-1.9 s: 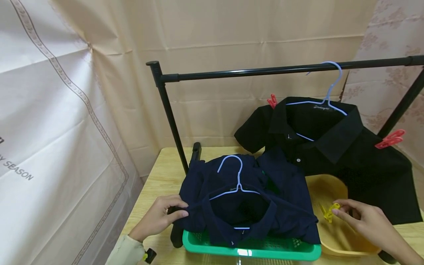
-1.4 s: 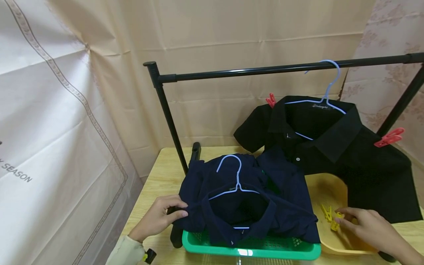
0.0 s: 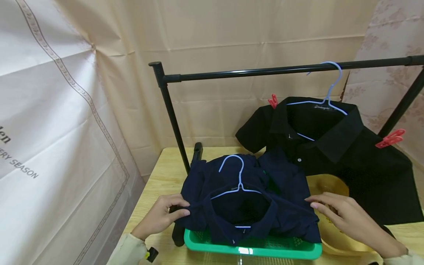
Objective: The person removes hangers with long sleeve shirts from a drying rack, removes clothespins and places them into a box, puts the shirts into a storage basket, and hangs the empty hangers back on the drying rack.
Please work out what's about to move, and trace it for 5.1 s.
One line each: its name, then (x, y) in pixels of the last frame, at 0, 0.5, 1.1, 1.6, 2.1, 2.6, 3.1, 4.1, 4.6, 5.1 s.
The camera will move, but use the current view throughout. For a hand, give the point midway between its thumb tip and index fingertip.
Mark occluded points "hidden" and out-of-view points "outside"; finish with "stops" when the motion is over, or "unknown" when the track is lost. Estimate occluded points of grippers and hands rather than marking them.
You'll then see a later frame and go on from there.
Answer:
light blue wire hanger: (240, 188) (241, 189) (229, 182) (224, 180) (206, 175) (208, 176) (207, 177) (203, 175) (207, 179) (205, 170)
left hand: (191, 210) (191, 209) (211, 193) (220, 186) (204, 183) (204, 183) (203, 185) (200, 184) (202, 189) (204, 179)
right hand: (311, 203) (307, 215) (303, 204) (300, 202) (309, 191) (300, 190) (299, 192) (298, 183) (303, 179) (294, 178)

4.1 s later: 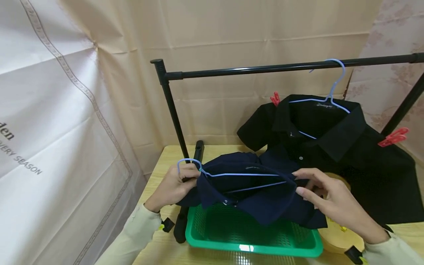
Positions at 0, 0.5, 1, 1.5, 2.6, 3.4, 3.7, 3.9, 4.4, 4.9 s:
navy blue shirt: (256, 189) (256, 189) (255, 190) (253, 191) (252, 191) (250, 192) (250, 192) (250, 192) (249, 193) (247, 195)
light blue wire hanger: (205, 173) (208, 177) (206, 168) (207, 166) (213, 172) (220, 177) (222, 178) (222, 178) (225, 181) (245, 175)
left hand: (201, 182) (203, 187) (205, 177) (203, 178) (209, 180) (214, 182) (216, 183) (216, 183) (218, 185) (216, 188)
right hand: (299, 182) (305, 177) (295, 176) (279, 197) (309, 170) (281, 195) (280, 191) (281, 190) (279, 196) (302, 191)

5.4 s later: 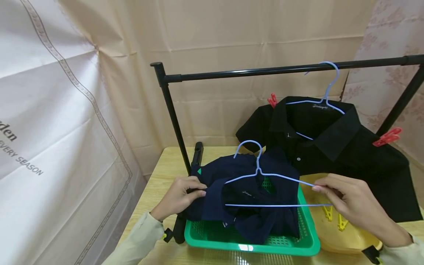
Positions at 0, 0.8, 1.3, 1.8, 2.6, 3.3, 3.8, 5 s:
light blue wire hanger: (258, 172) (263, 172) (271, 170) (278, 169) (298, 137) (284, 119) (271, 101) (220, 98)
left hand: (208, 192) (203, 195) (199, 197) (186, 207) (185, 228) (186, 230) stops
right hand: (316, 191) (322, 192) (328, 192) (334, 187) (348, 179) (330, 161) (316, 142) (255, 137)

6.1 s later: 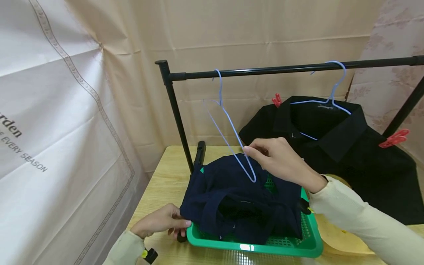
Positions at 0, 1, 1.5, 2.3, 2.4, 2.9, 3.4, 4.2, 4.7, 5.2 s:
left hand: (188, 227) (188, 207) (203, 179) (212, 178) (205, 170) (202, 165) (223, 168) (216, 166) (217, 170) (221, 152)
right hand: (246, 154) (288, 214) (275, 214) (286, 183) (289, 172) (292, 170) (279, 160) (273, 178) (252, 159) (256, 151)

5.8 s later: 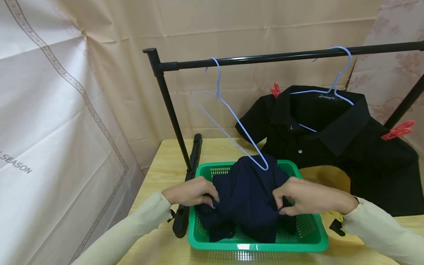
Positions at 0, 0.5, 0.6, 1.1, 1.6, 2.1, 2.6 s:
navy blue shirt: (248, 199) (247, 199) (247, 198) (251, 214) (248, 210) (245, 202) (244, 201)
green plastic basket: (257, 243) (257, 243) (257, 243) (258, 222) (255, 216) (252, 208) (253, 210)
left hand: (218, 204) (227, 182) (230, 186) (229, 214) (225, 207) (223, 200) (195, 189)
right hand: (279, 211) (271, 176) (266, 179) (281, 218) (278, 209) (275, 201) (304, 168)

